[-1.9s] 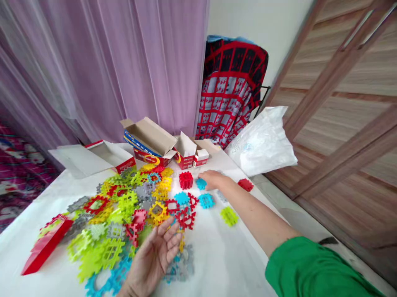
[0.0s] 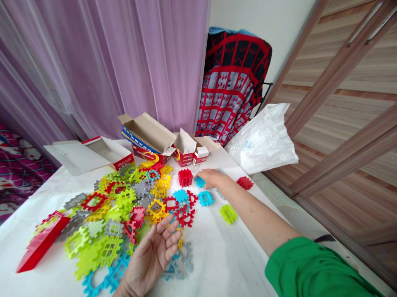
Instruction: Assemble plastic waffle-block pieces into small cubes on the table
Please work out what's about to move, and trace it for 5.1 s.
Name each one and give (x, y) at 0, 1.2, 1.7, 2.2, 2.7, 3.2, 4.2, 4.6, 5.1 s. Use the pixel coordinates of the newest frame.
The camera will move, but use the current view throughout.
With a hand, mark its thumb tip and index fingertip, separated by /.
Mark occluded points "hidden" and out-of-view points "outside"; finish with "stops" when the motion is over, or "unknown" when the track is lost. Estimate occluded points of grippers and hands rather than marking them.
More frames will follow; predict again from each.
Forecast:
left hand: (160, 227)/(171, 217) (160, 226)/(171, 217) (160, 225)/(171, 217) (160, 225)/(171, 217) (160, 225)/(171, 217) (160, 226)/(171, 217) (157, 228)/(171, 220) (126, 245)/(143, 231) (119, 260)/(131, 242)
right hand: (206, 188)/(197, 180) (205, 188)/(196, 180) (207, 187)/(198, 178) (207, 188)/(196, 179) (207, 188)/(196, 179) (207, 188)/(196, 179) (208, 233)/(199, 231) stops

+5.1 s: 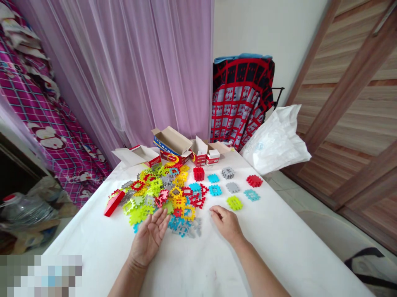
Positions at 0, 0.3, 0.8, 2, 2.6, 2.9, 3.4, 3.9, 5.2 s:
blue square waffle piece: (195, 187) (195, 187) (195, 187) (195, 187) (195, 187) (193, 188) (198, 191) (214, 208) (213, 176)
left hand: (154, 216)/(161, 206) (153, 218)/(160, 206) (150, 230)/(159, 223) (154, 228)/(161, 216) (157, 222)/(164, 214) (158, 223)/(165, 217) (158, 223)/(164, 213) (159, 223)/(164, 212) (162, 226)/(165, 218)
right hand: (214, 212)/(209, 211) (215, 211)/(210, 209) (221, 221)/(216, 218) (223, 224)/(217, 221) (199, 190)/(189, 184) (198, 192)/(185, 185) (199, 199)/(195, 191) (218, 217)/(211, 204) (219, 181)/(211, 173)

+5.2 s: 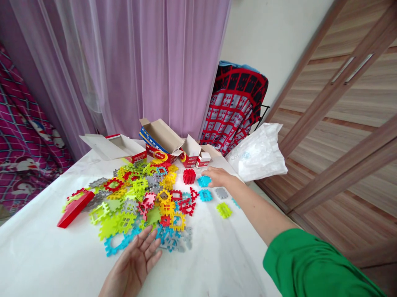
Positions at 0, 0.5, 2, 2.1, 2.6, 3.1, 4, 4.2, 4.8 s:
right hand: (210, 186)/(202, 177) (207, 185)/(200, 177) (211, 180)/(205, 177) (212, 182)/(208, 183) (210, 189)/(207, 190) (213, 183)/(205, 180) (206, 189)/(199, 180) stops

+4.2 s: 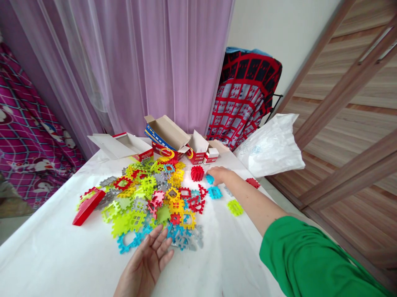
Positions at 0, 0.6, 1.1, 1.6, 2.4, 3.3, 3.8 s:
blue waffle piece with window holes: (143, 233) (143, 233) (143, 233) (143, 233) (143, 233) (151, 226) (183, 225)
left hand: (154, 238)/(159, 227) (154, 237)/(160, 227) (154, 234)/(160, 224) (151, 233)/(158, 222) (143, 266)/(149, 252) (152, 243)/(149, 249) (172, 238)/(171, 232)
right hand: (215, 186)/(208, 177) (216, 186)/(206, 175) (217, 207)/(210, 205) (216, 227)/(209, 225) (222, 236)/(213, 232) (220, 236)/(212, 232) (216, 229)/(210, 225)

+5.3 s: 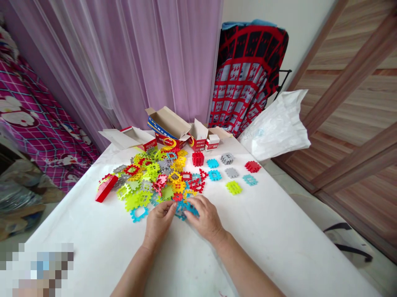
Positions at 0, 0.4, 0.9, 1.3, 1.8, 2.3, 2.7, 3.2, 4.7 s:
blue waffle piece with window holes: (188, 210) (190, 207) (188, 204) (189, 205) (190, 206) (199, 193) (216, 173) stops
left hand: (175, 203)/(177, 205) (183, 215)/(181, 204) (181, 210)/(180, 202) (179, 208)/(179, 201) (179, 208)/(179, 202) (178, 207)/(179, 203) stops
right hand: (189, 210)/(186, 201) (198, 209)/(195, 202) (197, 208)/(197, 209) (195, 212)/(186, 199) (195, 213)/(187, 203) (202, 202)/(197, 187) (220, 179)/(215, 169) (218, 180)/(213, 170) (218, 180)/(212, 171)

